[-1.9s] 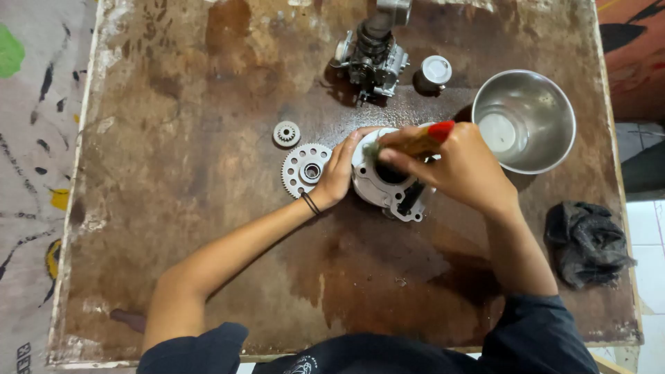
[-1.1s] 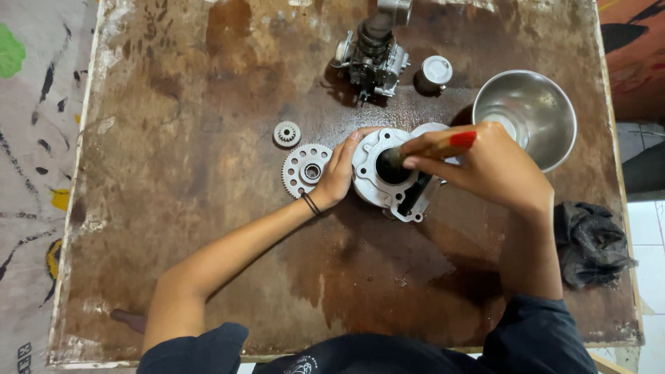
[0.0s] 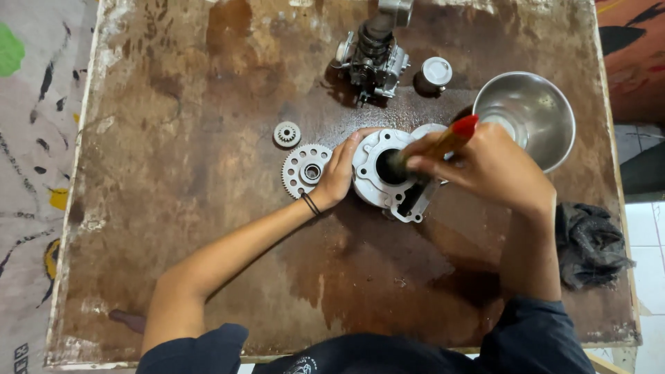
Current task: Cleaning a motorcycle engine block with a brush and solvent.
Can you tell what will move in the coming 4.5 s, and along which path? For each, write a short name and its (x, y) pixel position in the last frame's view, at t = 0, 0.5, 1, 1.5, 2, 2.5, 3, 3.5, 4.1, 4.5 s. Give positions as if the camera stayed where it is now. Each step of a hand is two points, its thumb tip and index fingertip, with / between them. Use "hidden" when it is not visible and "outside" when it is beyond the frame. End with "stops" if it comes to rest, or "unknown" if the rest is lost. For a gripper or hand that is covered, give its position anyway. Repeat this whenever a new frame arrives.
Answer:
wooden paintbrush with red tip: (436, 145) (433, 157) (437, 135) (432, 157) (432, 139) (435, 147) (428, 139) (433, 132) stops
right hand: (413, 164)/(407, 152) (411, 180)/(403, 168) (411, 151)/(410, 139) (409, 181)/(399, 168) (409, 157)/(404, 145) (408, 168)/(401, 151) (405, 156)/(402, 145) (408, 146)/(408, 135) (409, 150)/(407, 136) (413, 145)/(412, 134)

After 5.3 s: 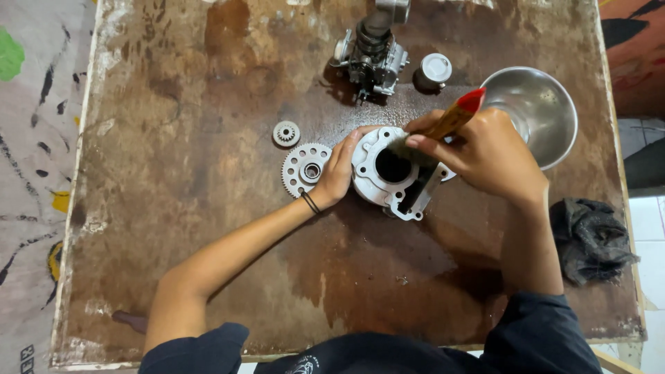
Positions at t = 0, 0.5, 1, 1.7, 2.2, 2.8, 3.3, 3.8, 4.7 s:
wooden paintbrush with red tip: (441, 126) (439, 133) (437, 137) (434, 130) (425, 149) (414, 141) (417, 135) (407, 141) (401, 157)
left hand: (355, 132)/(383, 131) (355, 132)/(383, 132) (356, 132)/(385, 131) (354, 133)/(382, 132) (354, 132)/(383, 131) (353, 132)/(382, 132) (353, 134)/(374, 130) (349, 145)/(359, 133) (351, 134)/(377, 130)
right hand: (413, 141)/(410, 129) (412, 148)/(409, 135) (413, 157)/(408, 142) (413, 146)/(410, 134) (404, 166)/(397, 153) (399, 154)/(395, 142) (397, 145)/(391, 128) (385, 147)/(377, 131) (383, 161)/(378, 146)

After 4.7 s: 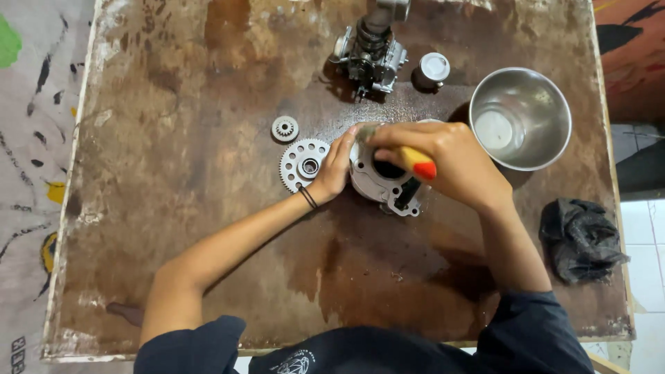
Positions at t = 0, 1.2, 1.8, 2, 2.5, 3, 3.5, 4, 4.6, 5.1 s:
wooden paintbrush with red tip: (400, 153) (408, 126) (406, 142) (406, 143) (435, 132) (420, 159) (428, 125) (424, 149) (426, 154) (422, 160)
right hand: (382, 156)/(377, 141) (382, 135)/(382, 123) (380, 157)/(376, 145) (381, 155)/(384, 144) (410, 146)/(424, 141) (397, 176)/(402, 164) (407, 145)/(423, 136) (402, 169)/(412, 161) (403, 173)/(409, 162) (401, 176)/(413, 164)

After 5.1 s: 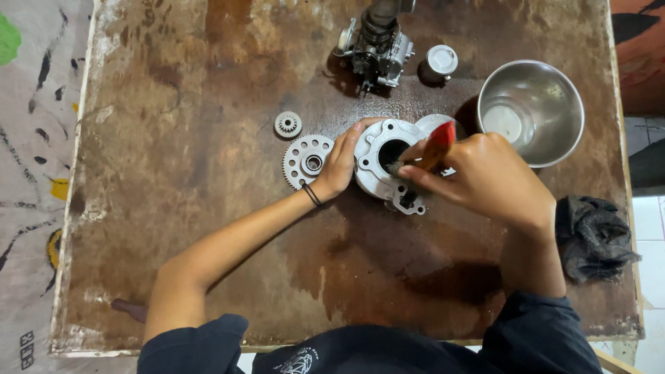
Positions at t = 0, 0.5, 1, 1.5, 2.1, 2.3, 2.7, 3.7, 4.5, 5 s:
wooden paintbrush with red tip: (428, 158) (430, 146) (438, 128) (432, 153) (436, 149) (437, 141) (437, 152) (444, 124) (439, 145) (435, 150)
right hand: (406, 174)/(419, 162) (409, 161)/(437, 158) (416, 147)/(435, 141) (407, 171)/(412, 161) (412, 169)/(418, 159) (416, 158)/(438, 151) (414, 168)/(426, 161) (421, 145)/(442, 136) (417, 164)/(431, 159) (415, 169)/(430, 164)

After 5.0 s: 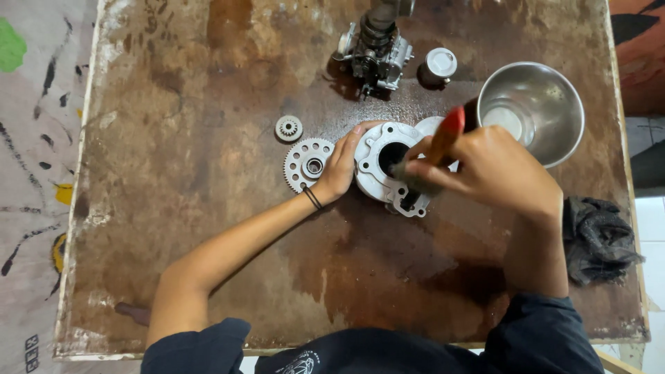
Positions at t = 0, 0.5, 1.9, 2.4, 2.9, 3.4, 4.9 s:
wooden paintbrush with red tip: (434, 152) (439, 132) (369, 194) (384, 172) (390, 184) (397, 175) (436, 137)
right hand: (414, 171)/(430, 166) (417, 152)/(427, 144) (357, 208)/(359, 193) (371, 182)/(370, 167) (376, 200)/(376, 188) (382, 190)/(383, 173) (418, 152)/(430, 144)

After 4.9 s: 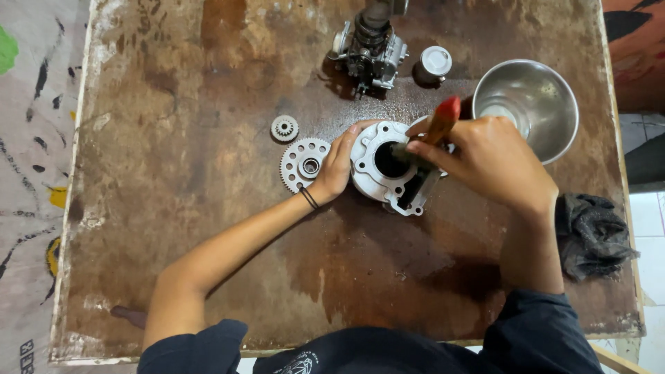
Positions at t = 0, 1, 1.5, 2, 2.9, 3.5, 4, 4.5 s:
wooden paintbrush with red tip: (431, 135) (398, 129) (400, 137) (396, 145) (394, 149) (390, 158) (392, 144) (408, 136)
right hand: (414, 150)/(426, 142) (386, 139)/(387, 122) (386, 146)/(388, 130) (377, 159)/(385, 152) (377, 164)/(374, 152) (377, 174)/(375, 158) (379, 159)/(393, 151) (385, 148)/(388, 138)

